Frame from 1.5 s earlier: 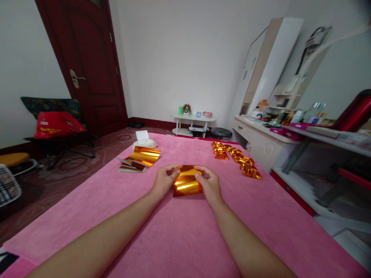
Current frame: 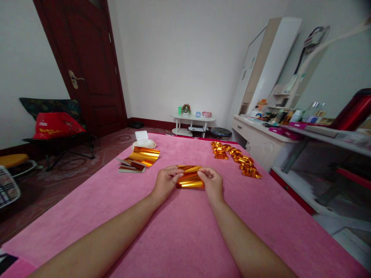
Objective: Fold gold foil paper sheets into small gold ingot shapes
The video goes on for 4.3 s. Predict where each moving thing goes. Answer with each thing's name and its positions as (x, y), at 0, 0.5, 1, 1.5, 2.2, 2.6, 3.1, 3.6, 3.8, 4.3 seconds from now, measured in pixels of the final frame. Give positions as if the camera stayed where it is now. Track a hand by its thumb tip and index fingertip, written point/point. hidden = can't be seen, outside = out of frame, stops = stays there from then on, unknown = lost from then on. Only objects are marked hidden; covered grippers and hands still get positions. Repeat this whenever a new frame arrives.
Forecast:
right hand: (200, 171)/(200, 171) (200, 171)/(201, 169) (197, 172)/(198, 169) (196, 173)/(195, 172) (201, 169)/(200, 169) (202, 170)/(204, 169) (203, 170)/(207, 169) stops

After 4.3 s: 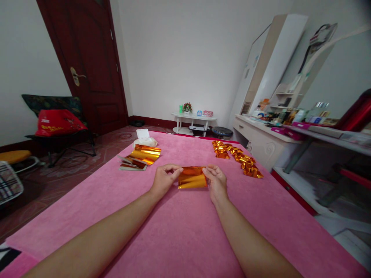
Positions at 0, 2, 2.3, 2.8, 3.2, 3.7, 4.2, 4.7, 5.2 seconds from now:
gold foil paper sheet: (192, 178) (192, 186) (192, 189) (194, 190) (194, 189) (193, 190) stops
left hand: (182, 169)/(183, 171) (178, 180)/(183, 176) (183, 182)/(183, 183) (187, 183)/(193, 182) (185, 184)/(185, 184) (185, 185)/(188, 184) (186, 185)/(190, 184) (186, 185)/(188, 185) (183, 182)/(187, 182)
right hand: (204, 169)/(209, 167) (201, 178)/(203, 178) (201, 179)/(201, 179) (201, 180)/(200, 179) (200, 179)/(200, 178) (199, 178)/(198, 181) (197, 187)/(197, 187) (196, 186)/(197, 186) (198, 180)/(203, 178)

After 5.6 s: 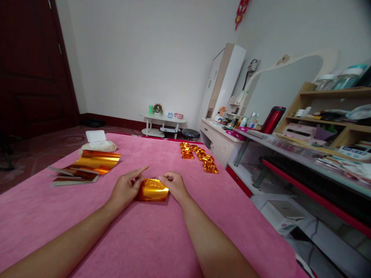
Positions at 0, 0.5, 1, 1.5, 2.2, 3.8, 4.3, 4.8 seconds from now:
gold foil paper sheet: (152, 190) (151, 194) (153, 201) (152, 199) (152, 191) (149, 190) (150, 196) (157, 185)
left hand: (143, 178)/(147, 166) (149, 181)/(152, 182) (149, 188)/(151, 190) (151, 184)/(148, 188) (146, 176)/(145, 178) (143, 176)/(142, 179) (151, 187)/(149, 188) (137, 180)/(134, 180)
right hand: (160, 177)/(160, 181) (157, 183)/(156, 186) (153, 187)/(151, 188) (154, 184)/(152, 185) (159, 180)/(157, 182) (158, 179)/(157, 178) (152, 185)/(151, 185) (168, 176)/(166, 177)

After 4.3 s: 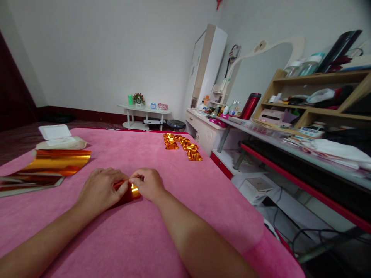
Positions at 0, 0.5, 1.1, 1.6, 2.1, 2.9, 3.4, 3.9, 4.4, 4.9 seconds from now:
gold foil paper sheet: (130, 192) (137, 180) (128, 192) (116, 177) (125, 194) (136, 160) (117, 165) (125, 164) (135, 166) (130, 162)
left hand: (129, 182)/(128, 184) (112, 177)/(110, 178) (126, 179)/(128, 183) (108, 170)/(108, 172) (129, 181)/(128, 179) (112, 163)/(119, 179) (119, 166)/(122, 166) (125, 171)/(125, 172) (129, 175)/(129, 176) (126, 170)/(124, 173)
right hand: (131, 180)/(130, 180) (149, 169)/(147, 170) (136, 178)/(132, 178) (150, 166)/(148, 168) (130, 181)/(129, 181) (150, 164)/(147, 164) (140, 170)/(135, 166) (133, 169)/(134, 178) (126, 171)/(127, 178) (153, 159)/(153, 168)

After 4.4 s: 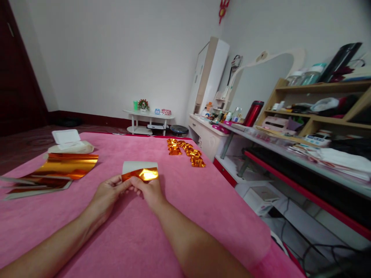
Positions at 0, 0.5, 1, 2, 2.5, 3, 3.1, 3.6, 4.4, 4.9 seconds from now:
gold foil paper sheet: (140, 171) (136, 167) (136, 171) (133, 182) (138, 178) (136, 180) (135, 183) stops
left hand: (133, 180)/(133, 181) (131, 176)/(129, 178) (124, 173)/(130, 177) (123, 175)/(127, 176) (127, 180)/(125, 174) (126, 187)/(124, 172) (125, 188)/(123, 171) (124, 189)/(128, 191) (123, 190)/(127, 187) (123, 190)/(127, 187)
right hand: (132, 176)/(132, 184) (158, 165)/(157, 174) (147, 170)/(148, 177) (143, 174)/(140, 174) (146, 176)/(153, 164) unknown

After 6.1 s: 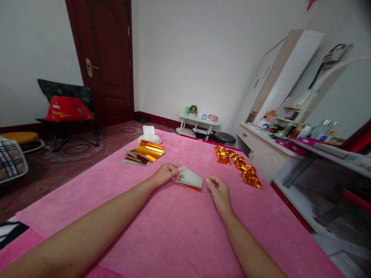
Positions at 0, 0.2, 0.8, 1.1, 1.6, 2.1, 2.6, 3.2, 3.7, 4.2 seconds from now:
gold foil paper sheet: (190, 179) (190, 184) (189, 184) (190, 183) (192, 181) (186, 191) (195, 179) (190, 190) (188, 196) (189, 192)
left hand: (182, 169)/(179, 179) (183, 185)/(180, 182) (174, 177)/(184, 175) (173, 178)/(184, 175) (183, 183)/(186, 180) (184, 182)/(181, 181) (186, 168)/(192, 166) (189, 186)/(193, 174) (181, 193)/(185, 197) unknown
right hand: (208, 179)/(206, 180) (203, 185)/(202, 185) (207, 192)/(200, 182) (204, 193)/(198, 183) (201, 186)/(198, 185) (203, 181)/(202, 173) (203, 181)/(209, 175) (204, 186)/(197, 180) (203, 201)/(190, 198) (196, 195)/(195, 202)

